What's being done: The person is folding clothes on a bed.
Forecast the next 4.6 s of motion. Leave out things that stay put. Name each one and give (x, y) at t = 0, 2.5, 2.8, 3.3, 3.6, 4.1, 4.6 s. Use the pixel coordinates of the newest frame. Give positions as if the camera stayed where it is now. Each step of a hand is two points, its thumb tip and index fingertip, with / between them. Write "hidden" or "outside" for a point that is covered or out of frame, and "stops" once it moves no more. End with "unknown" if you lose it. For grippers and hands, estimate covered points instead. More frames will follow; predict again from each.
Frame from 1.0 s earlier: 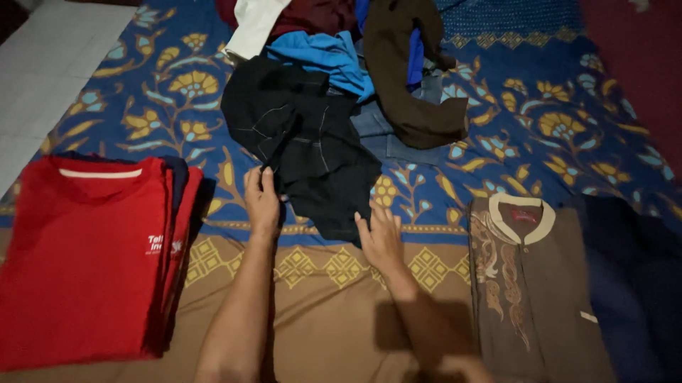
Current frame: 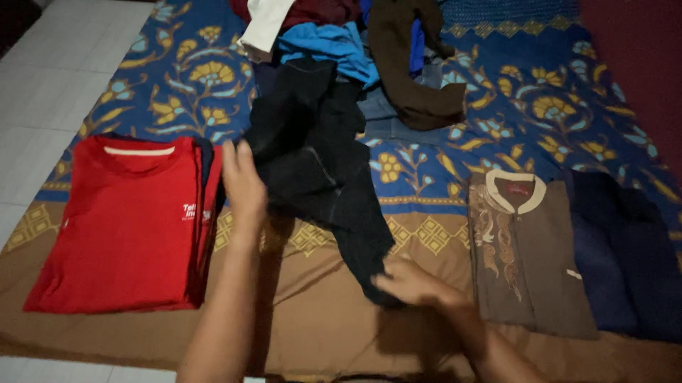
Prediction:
black shirt with white stitching: (314, 170) (375, 168) (348, 199) (338, 195) (334, 188) (335, 177) (334, 178)
brown embroidered shirt with cream collar: (526, 253) (526, 253) (526, 253) (526, 253) (526, 253) (529, 221) (532, 225)
left hand: (245, 146)/(242, 137) (273, 205)/(283, 185) (245, 216)/(253, 206) (280, 243)/(274, 236) (210, 249)/(231, 248) (250, 224)/(252, 227) (264, 221)/(240, 222)

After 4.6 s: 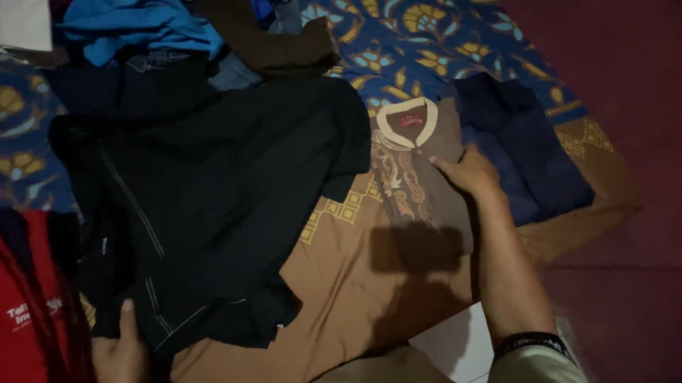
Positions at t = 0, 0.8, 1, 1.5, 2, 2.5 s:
black shirt with white stitching: (208, 207) (175, 198) stops
brown embroidered shirt with cream collar: (423, 183) (443, 169) (453, 116) (427, 6) (421, 12) (417, 21)
left hand: (130, 304)/(103, 314) (402, 168)/(376, 151) (394, 135)/(385, 108) (372, 64)/(364, 35) (376, 55)/(369, 21) (387, 82)/(378, 55)
right hand: (432, 160)/(465, 153) (437, 138)/(432, 128) (443, 97)/(439, 88) (415, 12)/(414, 3) (421, 21)/(423, 5) (431, 57)/(446, 32)

